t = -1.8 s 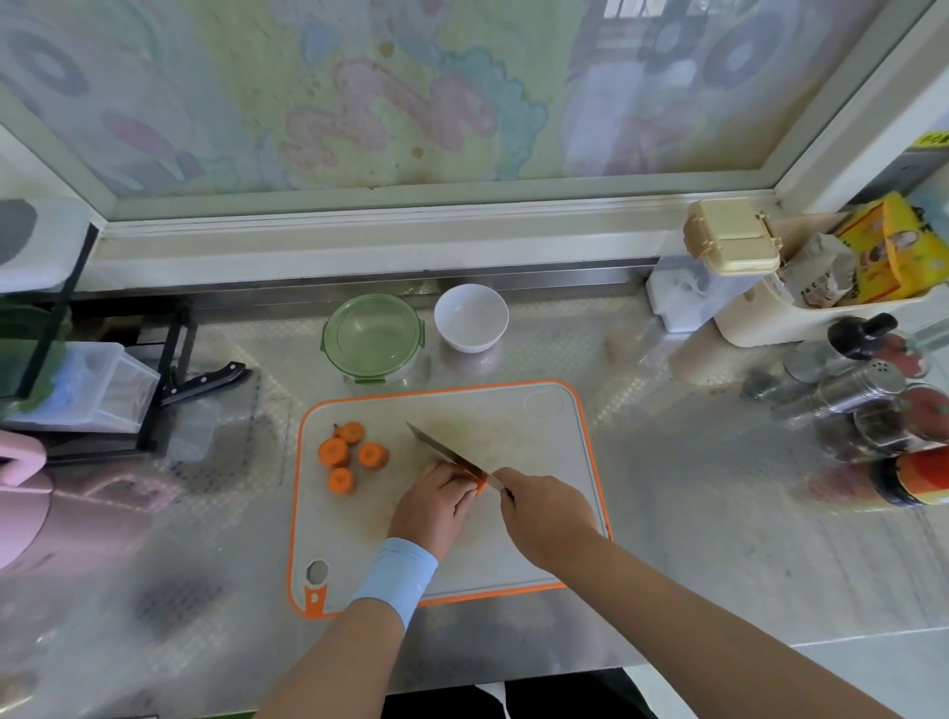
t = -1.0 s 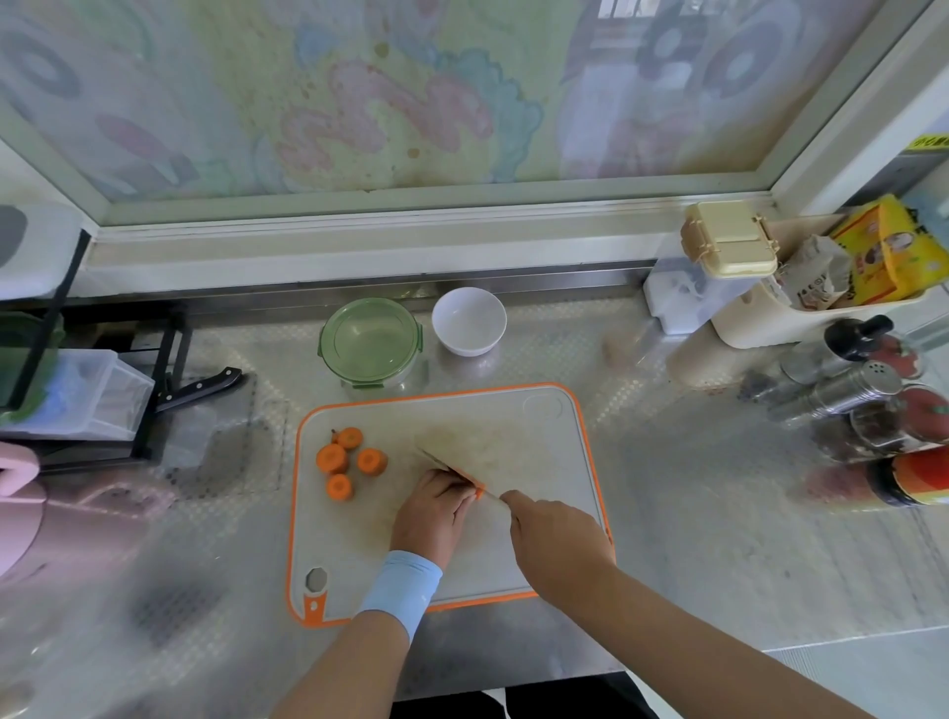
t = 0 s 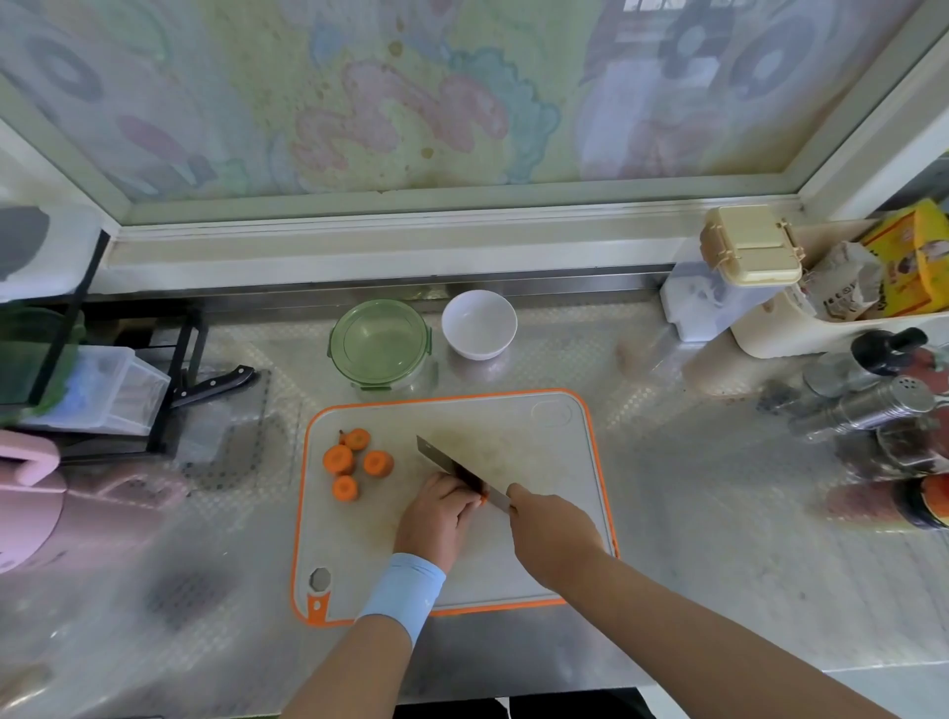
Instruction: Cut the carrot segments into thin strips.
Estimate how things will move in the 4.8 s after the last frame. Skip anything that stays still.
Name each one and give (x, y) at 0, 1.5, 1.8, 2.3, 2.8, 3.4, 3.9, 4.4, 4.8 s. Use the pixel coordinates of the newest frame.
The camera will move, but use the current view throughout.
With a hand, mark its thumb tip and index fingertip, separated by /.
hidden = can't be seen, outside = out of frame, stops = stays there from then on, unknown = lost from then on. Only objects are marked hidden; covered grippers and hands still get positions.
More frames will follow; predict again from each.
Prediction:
kitchen cleaver: (470, 479) (427, 527) (429, 531) (429, 531) (424, 520) (433, 524) (469, 474) (498, 450) (491, 458)
slim carrot segment: (474, 492) (438, 543) (439, 545) (438, 544) (438, 544) (439, 543) (447, 528) (476, 519) (462, 517)
left hand: (474, 505)/(478, 501) (439, 549)/(440, 549) (437, 545)/(440, 546) (436, 541)/(438, 548) (437, 541)/(441, 544) (434, 541)/(439, 546) (438, 537)/(434, 521) (467, 517)/(475, 510) (463, 502)/(465, 498)
right hand: (532, 517)/(522, 514) (478, 546)/(480, 569) (486, 559)/(478, 566) (501, 573)/(481, 556) (485, 565)/(470, 540) (492, 559)/(483, 549) (513, 508)/(523, 528) (542, 478)/(549, 501) (536, 484)/(543, 506)

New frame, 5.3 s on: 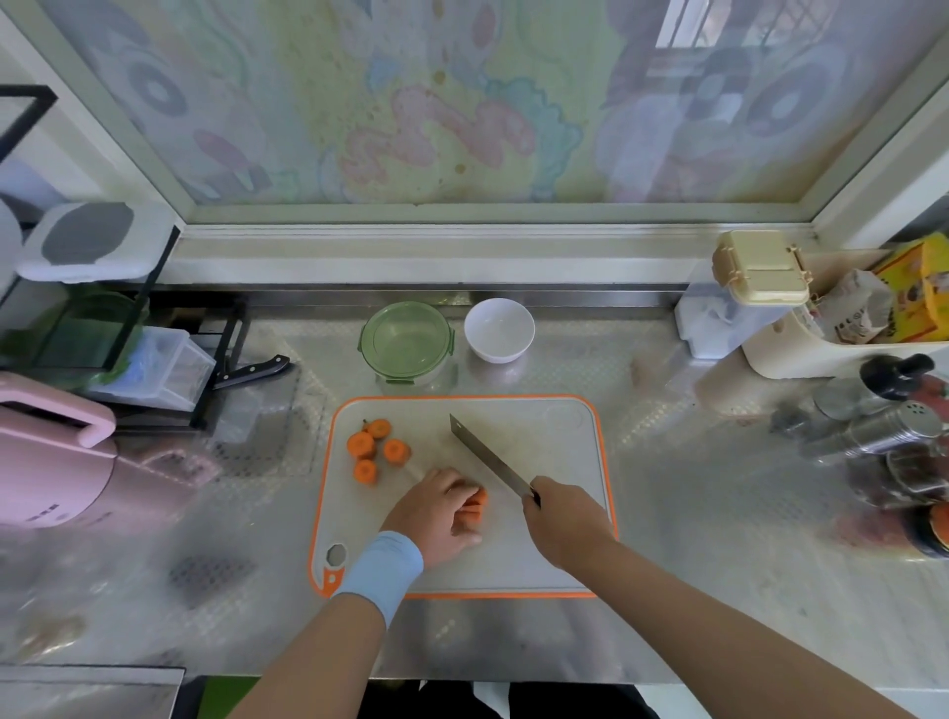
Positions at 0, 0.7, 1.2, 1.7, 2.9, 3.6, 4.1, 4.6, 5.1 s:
kitchen cleaver: (495, 461) (473, 482) (472, 487) (468, 488) (460, 489) (468, 509) stops
left hand: (479, 527)/(474, 485) (445, 540)/(460, 518) (454, 533)/(464, 529) (463, 527)/(461, 531) (461, 524)/(464, 528) stops
right hand: (532, 492)/(540, 512) (516, 509)/(516, 528) (517, 514)/(517, 536) (511, 509)/(495, 496) (524, 530)/(511, 525) (541, 554)/(524, 550) (525, 540)/(515, 538) stops

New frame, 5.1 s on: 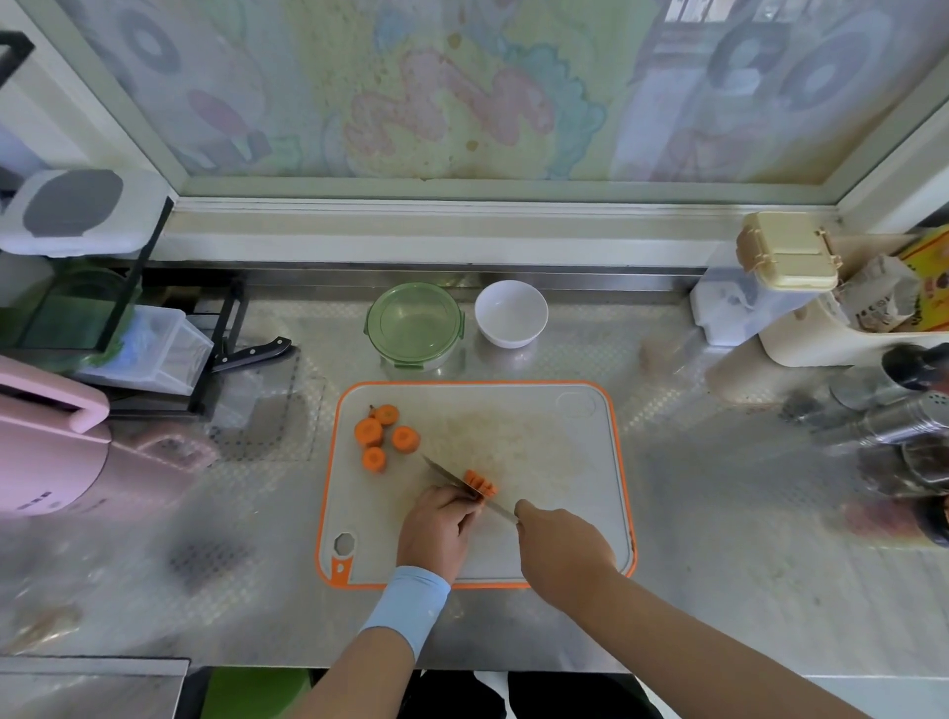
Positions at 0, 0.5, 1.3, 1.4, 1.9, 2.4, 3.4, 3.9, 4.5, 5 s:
slim carrot segment: (477, 488) (485, 490) (482, 502) (481, 501) (473, 497) (469, 492) (473, 508) (467, 505) (458, 496) (463, 498)
right hand: (540, 534)/(529, 532) (536, 529)/(530, 532) (534, 523)/(531, 530) (532, 522)/(530, 531) (537, 539)/(533, 545) (546, 551)/(531, 546) (522, 522)/(523, 531) (525, 534)/(526, 545) (524, 538)/(521, 544) (528, 504)/(537, 525)

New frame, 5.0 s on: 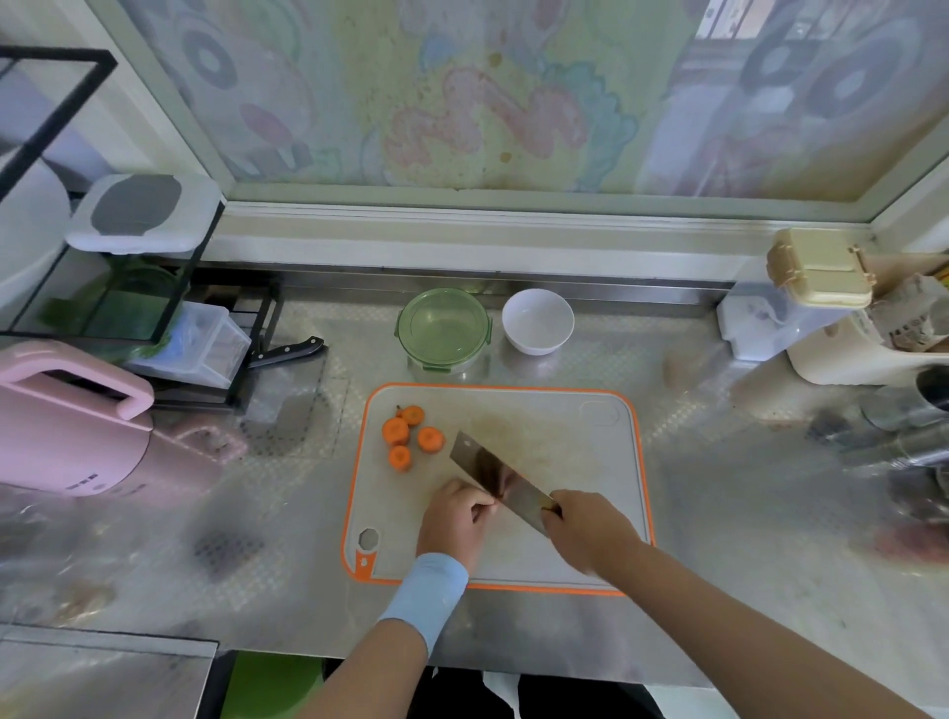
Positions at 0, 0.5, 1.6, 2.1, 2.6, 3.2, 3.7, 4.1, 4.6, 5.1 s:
kitchen cleaver: (507, 485) (493, 503) (535, 437) (499, 445) (512, 443) (505, 445) (493, 473) (496, 472) (491, 460) (485, 450)
slim carrot segment: (501, 489) (546, 445) stops
round carrot segment: (399, 457) (399, 457) (394, 474) (452, 478) (472, 468) (485, 465) stops
left hand: (492, 507)/(493, 507) (438, 474)/(440, 473) (398, 480)/(391, 472) (454, 475)/(458, 460) (476, 489)/(475, 459) (484, 476)/(485, 456) (487, 473)/(492, 475) (483, 479)/(491, 475) stops
right hand: (550, 509)/(559, 530) (537, 529)/(544, 550) (570, 479)/(565, 492) (531, 478)/(528, 499) (540, 468)/(541, 491) (543, 477)/(541, 501) (533, 492)/(519, 477) (540, 499)/(527, 491) (548, 505)/(532, 502) (541, 493)/(527, 491)

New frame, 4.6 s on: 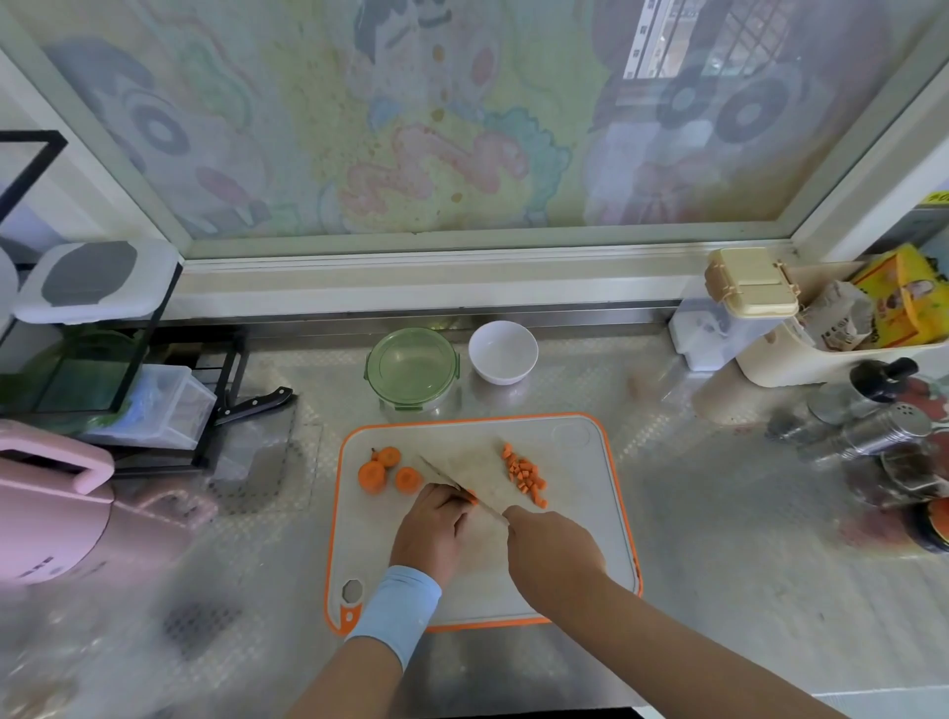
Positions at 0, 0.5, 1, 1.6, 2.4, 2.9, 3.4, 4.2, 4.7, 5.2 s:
kitchen cleaver: (470, 495) (463, 485) (463, 491) (463, 485) (458, 496) (460, 493) (458, 477) (461, 504) (455, 495) (453, 492)
right hand: (529, 534)/(514, 532) (521, 522)/(508, 522) (514, 532)/(503, 527) (511, 521)/(505, 526) (514, 539)/(508, 535) (520, 543)/(508, 533) (506, 518)/(503, 523) (523, 549)/(508, 540) (512, 544)/(501, 532) (509, 538)/(497, 520)

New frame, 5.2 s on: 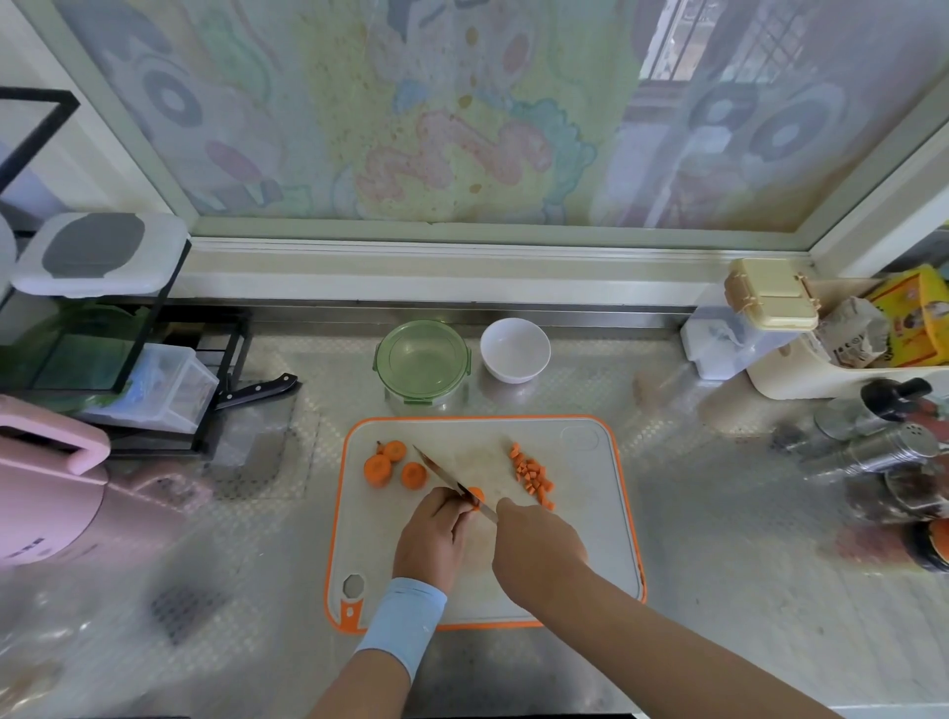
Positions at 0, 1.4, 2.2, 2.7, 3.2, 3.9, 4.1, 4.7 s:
kitchen cleaver: (463, 491) (470, 476) (504, 441) (514, 447) (540, 459) (470, 491) (458, 516) (453, 523)
round carrot segment: (473, 497) (472, 499) (486, 480) (477, 466) (469, 469) stops
round carrot segment: (414, 474) (414, 474) (414, 474) (418, 471) (423, 468) (435, 524) (442, 549) (441, 546)
left hand: (468, 515)/(471, 510) (472, 513)/(464, 503) (486, 480)/(483, 463) (478, 448)/(475, 431) (418, 472)/(430, 452) (436, 535)/(445, 509) (434, 566)/(454, 533) (437, 555)/(439, 544)
right hand: (519, 540)/(506, 521) (508, 504)/(509, 518) (537, 474)/(541, 494) (544, 478)/(548, 500) (565, 497)/(564, 515) (509, 522)/(515, 541) (504, 545)/(512, 568) (495, 550)/(493, 567)

